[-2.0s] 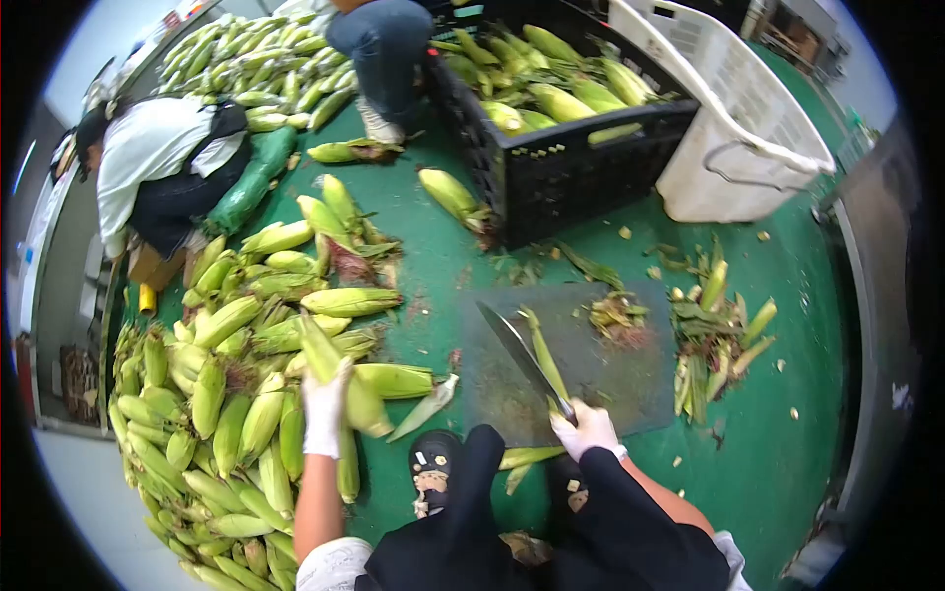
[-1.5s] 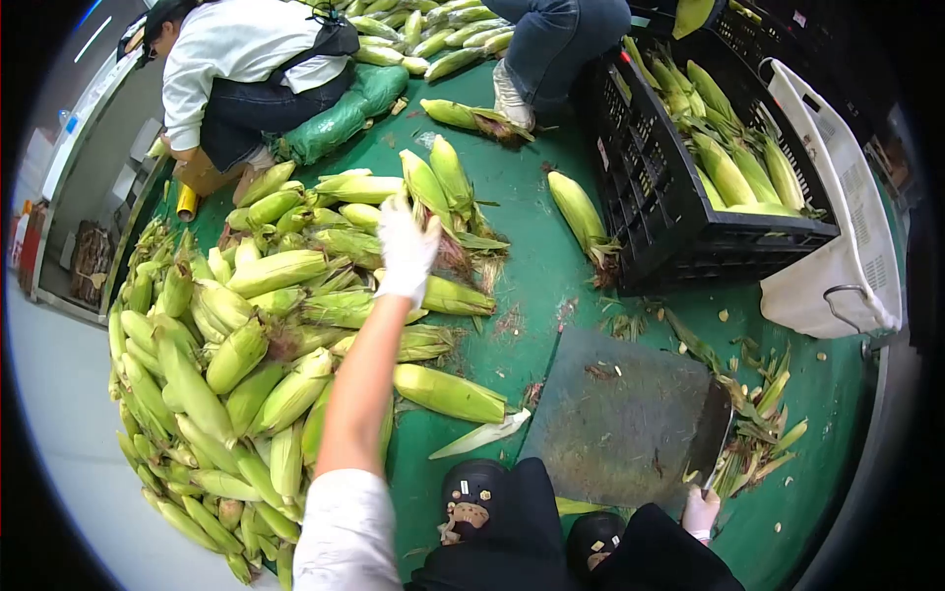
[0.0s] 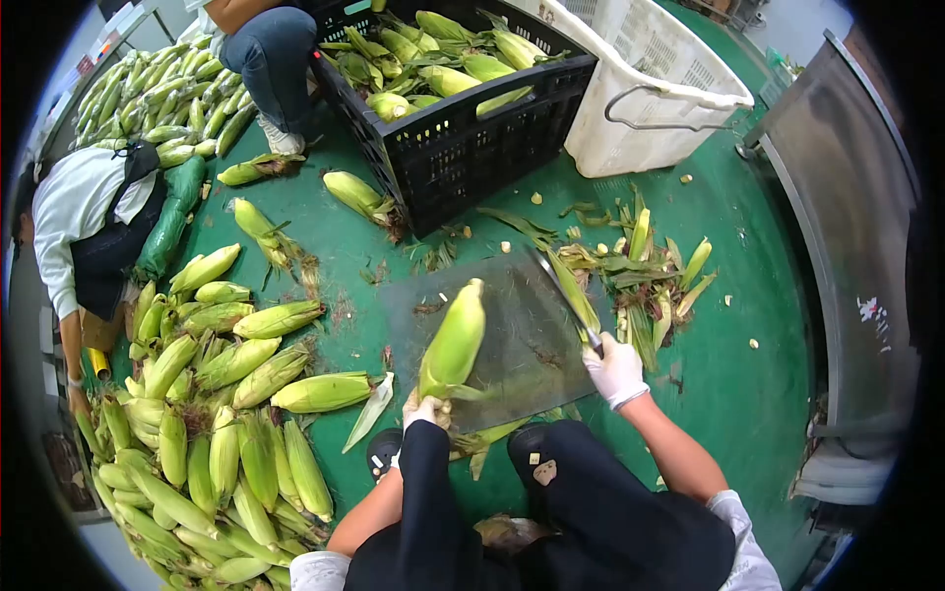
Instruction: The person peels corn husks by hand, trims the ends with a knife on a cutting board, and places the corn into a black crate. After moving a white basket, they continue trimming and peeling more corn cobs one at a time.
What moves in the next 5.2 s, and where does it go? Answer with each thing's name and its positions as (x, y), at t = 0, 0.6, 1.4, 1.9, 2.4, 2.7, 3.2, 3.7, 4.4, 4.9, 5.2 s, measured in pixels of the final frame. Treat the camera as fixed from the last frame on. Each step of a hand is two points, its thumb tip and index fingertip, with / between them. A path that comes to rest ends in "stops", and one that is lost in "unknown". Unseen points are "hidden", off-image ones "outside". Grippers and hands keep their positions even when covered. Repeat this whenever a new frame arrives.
steel cleaver: (569, 306) (575, 302) (545, 329) (596, 314) (601, 313) (595, 314) (588, 313) (571, 298) (527, 335) (543, 320) (543, 320)
green corn cob: (453, 340) (416, 359) (444, 349) (190, 476) (259, 499) hidden hidden hidden hidden hidden hidden
green corn cob: hidden hidden (233, 232) (233, 232) (236, 234) (268, 269) (509, 380) (486, 356) (465, 363) (467, 371) (466, 377)
left hand: (435, 404)/(434, 384) (450, 414)/(444, 409) (445, 372)/(424, 347) (176, 396)/(151, 383) (260, 250)/(244, 265) (291, 293)/(293, 288) (523, 403)/(513, 349) (481, 396)/(462, 361) (466, 390)/(449, 353) (464, 406)/(445, 364) (464, 409)/(447, 368)
right hand: (585, 349)/(597, 351) (582, 346)/(590, 352) (551, 381)/(559, 387) (611, 369)/(613, 378) (619, 368)/(622, 375) (612, 368)/(614, 376) (599, 366)/(604, 371) (582, 357)/(592, 364) (559, 380)/(575, 389) (511, 379)/(530, 340) (555, 314)/(554, 313)

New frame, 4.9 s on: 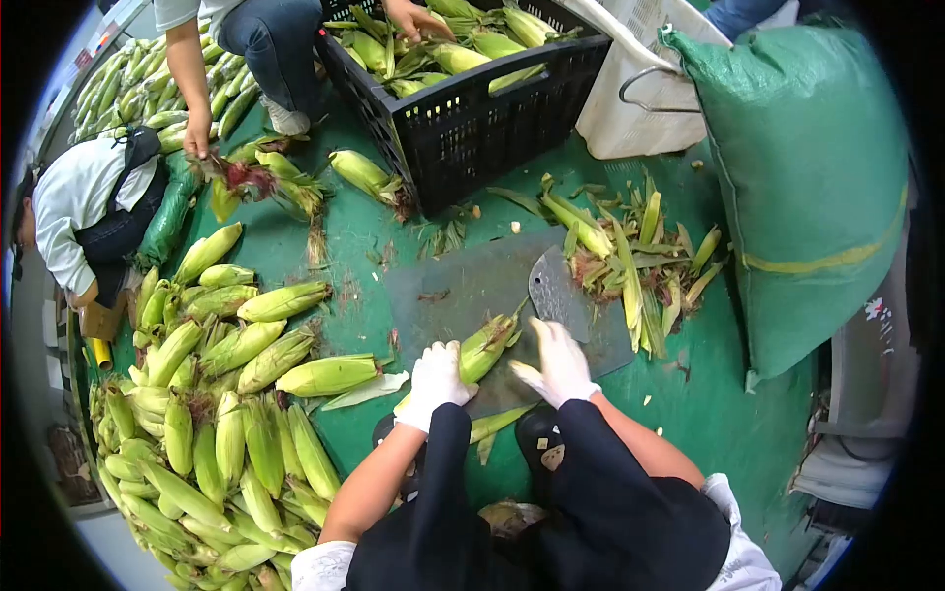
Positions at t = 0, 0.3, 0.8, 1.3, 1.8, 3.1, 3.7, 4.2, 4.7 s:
steel cleaver: (558, 300) (558, 300) (561, 303) (630, 238) (555, 308) (624, 329) stops
white plastic basket: (642, 86) (642, 86) (642, 86) (642, 86) (642, 86) (642, 86) (648, 66) (652, 51) (656, 63)
green corn cob: (475, 355) (475, 361) (483, 344) (471, 318) (487, 339) hidden hidden hidden hidden
left hand: (472, 390)/(453, 347) (473, 393)/(456, 351) (494, 356)/(475, 316) (423, 337)/(425, 310) (444, 350)/(438, 331) unknown
right hand: (521, 363)/(541, 324) (566, 298)/(565, 296) (558, 372)/(573, 356) (604, 326)/(606, 329) (573, 358)/(585, 364) unknown

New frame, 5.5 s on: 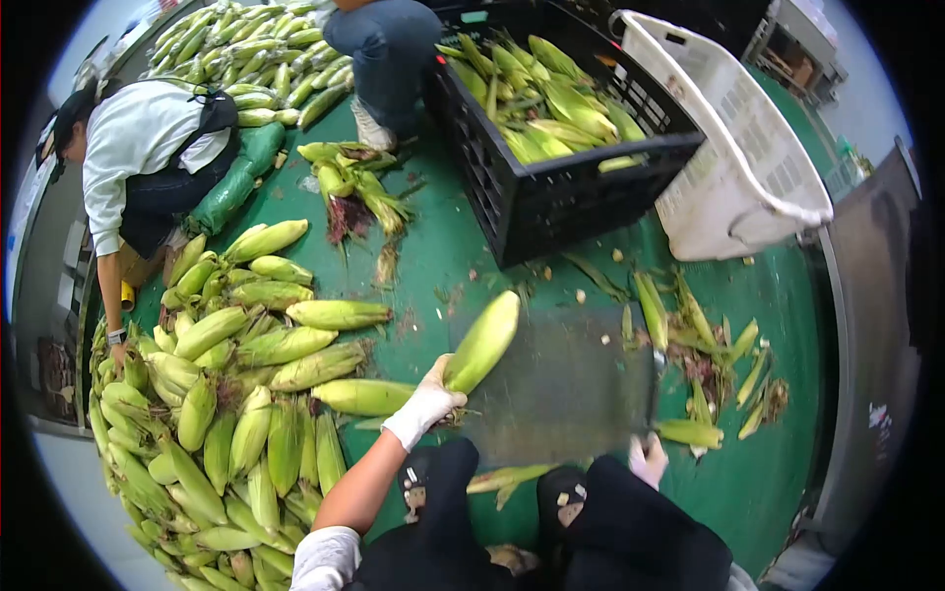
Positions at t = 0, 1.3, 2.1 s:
steel cleaver: (651, 392) (653, 322) (615, 369)
green corn cob: (483, 343) (561, 375) (550, 411)
left hand: (461, 396)/(461, 363) (527, 400)/(527, 369) (531, 440)/(568, 425)
right hand: (635, 439)/(640, 444) (643, 399)/(651, 416) (567, 374)/(559, 366)

